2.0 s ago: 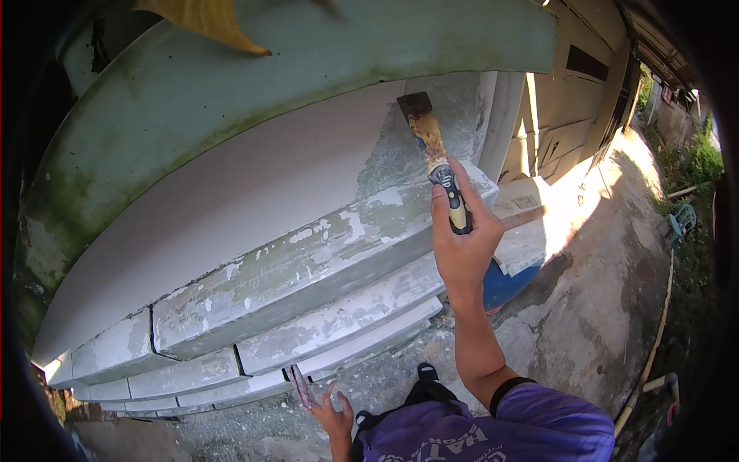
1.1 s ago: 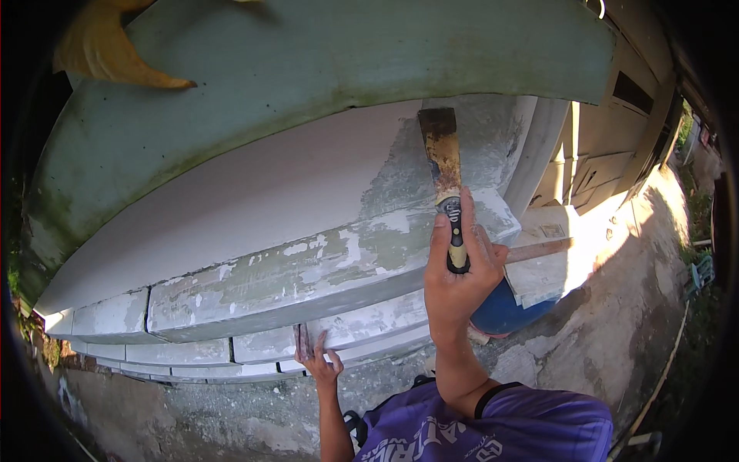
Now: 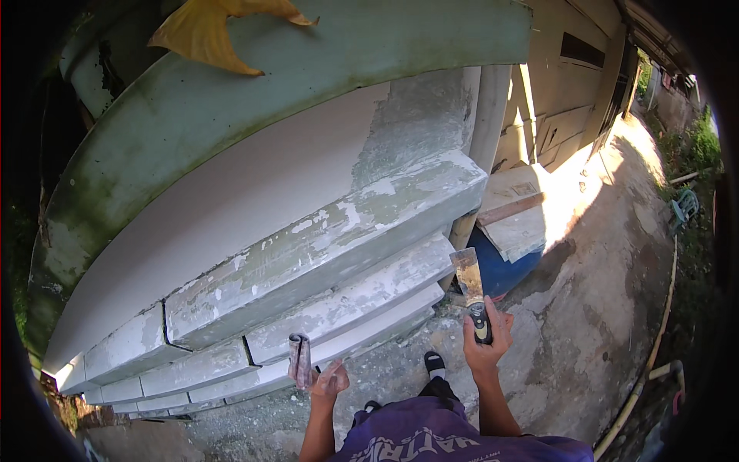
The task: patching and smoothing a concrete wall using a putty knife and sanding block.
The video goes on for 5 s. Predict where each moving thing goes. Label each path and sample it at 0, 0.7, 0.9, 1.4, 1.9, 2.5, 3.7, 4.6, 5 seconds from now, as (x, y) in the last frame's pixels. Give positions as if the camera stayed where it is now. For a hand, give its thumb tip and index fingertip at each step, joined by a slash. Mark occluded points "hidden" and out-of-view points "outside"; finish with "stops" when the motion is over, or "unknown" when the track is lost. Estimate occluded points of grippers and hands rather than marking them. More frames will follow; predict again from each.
rusty putty knife with black and yellow handle: (475, 297) (486, 219) (461, 176) (414, 159) (416, 158) (416, 157) (421, 153) (442, 176) (461, 197)
folded reddish sandpaper: (300, 359) (376, 209) (345, 219) (208, 216) (210, 209) (217, 203) stops
left hand: (339, 360)/(341, 353) (351, 254)/(383, 245) (326, 273)/(356, 258) (244, 266)/(251, 248) (274, 267)/(264, 229) (283, 267)/(269, 222) (285, 267)/(273, 222) stops
right hand: (467, 320)/(486, 298) (487, 252)/(498, 222) (463, 214)/(477, 179) (416, 192)/(429, 158) (421, 185)/(432, 154) (413, 182)/(430, 155) (425, 175)/(436, 153) (440, 205)/(453, 179) (469, 231)/(488, 210)

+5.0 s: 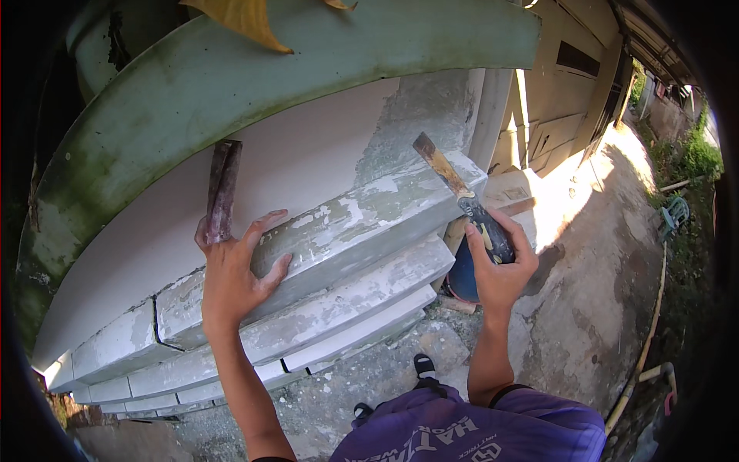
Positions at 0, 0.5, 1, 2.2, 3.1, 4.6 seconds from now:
rusty putty knife with black and yellow handle: (464, 196) (451, 222) (462, 235) (471, 144) (461, 130) (406, 150)
folded reddish sandpaper: (223, 191) (218, 191) (202, 199) (226, 188) (237, 185) (238, 187)
left hand: (285, 262)/(277, 217) (281, 263)/(273, 219) (266, 261)/(257, 222) (287, 259)/(282, 222) stops
right hand: (472, 229)/(490, 209) (473, 249)/(481, 229) (482, 261)/(490, 239) (505, 127)/(513, 121) (494, 92)/(516, 90) (433, 96)/(467, 102)

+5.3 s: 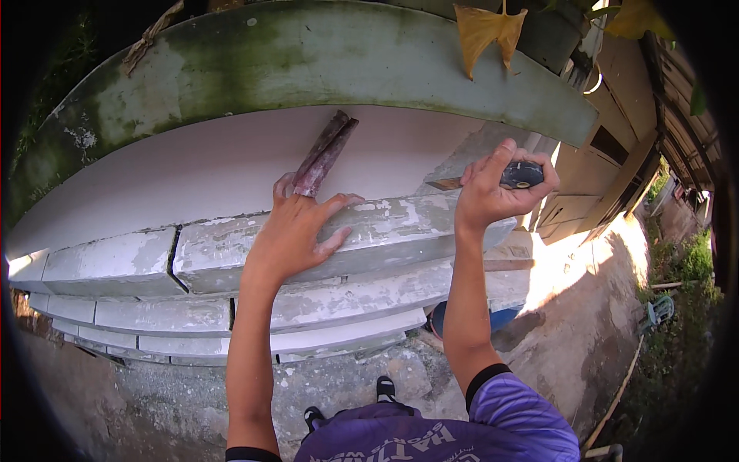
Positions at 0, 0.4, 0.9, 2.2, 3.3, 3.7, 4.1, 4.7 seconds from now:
rusty putty knife with black and yellow handle: (491, 178) (466, 167) (462, 167) (456, 170) (475, 176) (449, 168) (483, 182) (450, 168)
right hand: (490, 141)/(510, 151) (474, 138)/(492, 147) (474, 142)/(493, 151) (458, 138)/(474, 146) (468, 142)/(481, 152) (455, 143)/(466, 152) (459, 144)/(476, 153) (444, 137)/(455, 147)

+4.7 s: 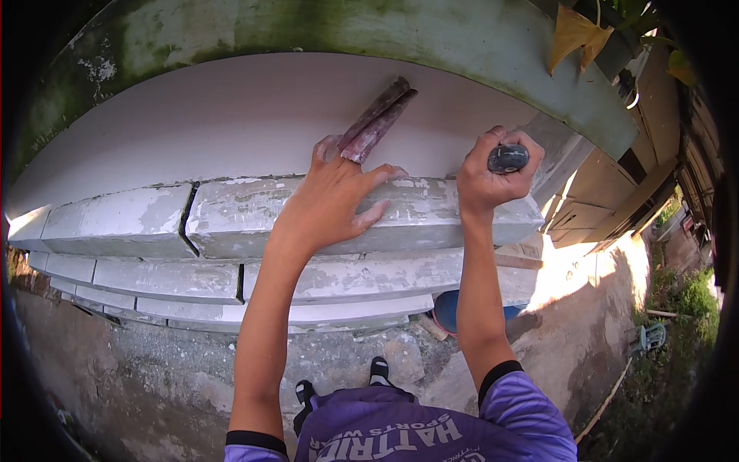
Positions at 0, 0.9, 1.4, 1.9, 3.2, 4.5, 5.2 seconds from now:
rusty putty knife with black and yellow handle: (500, 161) (527, 183) (520, 182) (521, 180) (516, 167) (528, 260) (565, 253)
folded reddish sandpaper: (378, 120) (379, 124) (379, 123) (381, 124) (380, 120) (333, 117) (304, 110)
left hand: (382, 204)/(394, 172) (384, 209)/(395, 177) (383, 208)/(394, 177) (384, 206)/(395, 176) (383, 202)/(394, 172) (365, 204)/(369, 170) (342, 195)/(347, 161)
right hand: (498, 128)/(509, 140) (506, 142)/(521, 151) (504, 140)/(517, 152) (508, 142)/(521, 156) (510, 134)/(521, 147) (508, 293)/(524, 284) (559, 259)/(565, 253)

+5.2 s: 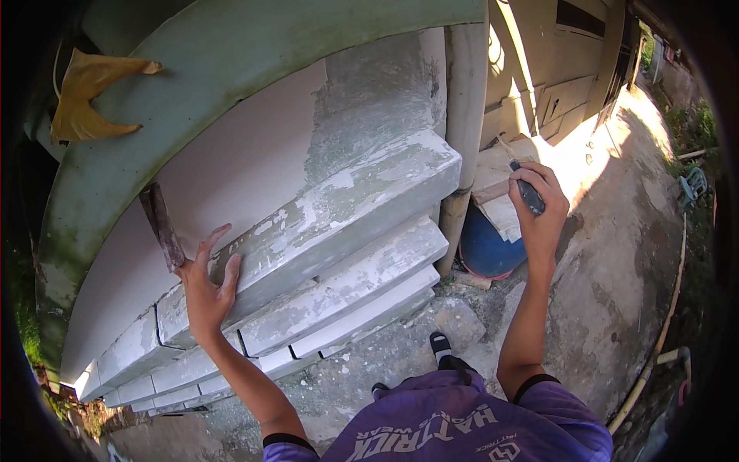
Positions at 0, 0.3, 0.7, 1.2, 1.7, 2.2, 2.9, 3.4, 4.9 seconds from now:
rusty putty knife with black and yellow handle: (518, 174) (433, 226) (402, 217) (445, 349) (442, 365) (477, 360) (474, 370) (451, 349) (398, 76)
folded reddish sandpaper: (163, 228) (169, 224) (189, 212) (200, 202) (180, 208) (178, 212) (189, 201) (149, 229) (130, 270)
left hand: (234, 261)/(221, 234) (243, 261)/(230, 230) (252, 256)/(242, 224) (263, 259)/(252, 226) (248, 259)/(235, 228) (236, 258)/(220, 214) (245, 251)/(230, 208) (225, 247)/(190, 210) (209, 232)/(131, 236)
right hand: (515, 185)/(518, 175) (434, 263)/(440, 245) (411, 243)/(405, 223) (445, 359)/(451, 350) (442, 372)/(443, 362) (479, 366)/(479, 357) (475, 376)/(476, 369) (452, 354)/(454, 346) (456, 54)/(464, 41)

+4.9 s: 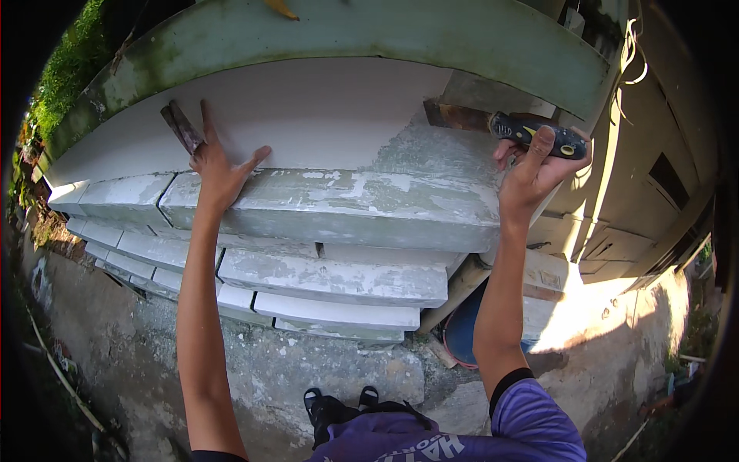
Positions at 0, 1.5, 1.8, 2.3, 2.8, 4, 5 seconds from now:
rusty putty knife with black and yellow handle: (499, 125) (508, 167) (506, 161) (503, 144) (471, 170) (451, 154) (493, 250)
right hand: (552, 132)/(564, 129) (552, 190)/(562, 201) (548, 180)/(562, 191) (538, 160)/(559, 173) (484, 197)/(497, 184) (438, 178)/(457, 138) (483, 243)/(520, 226)

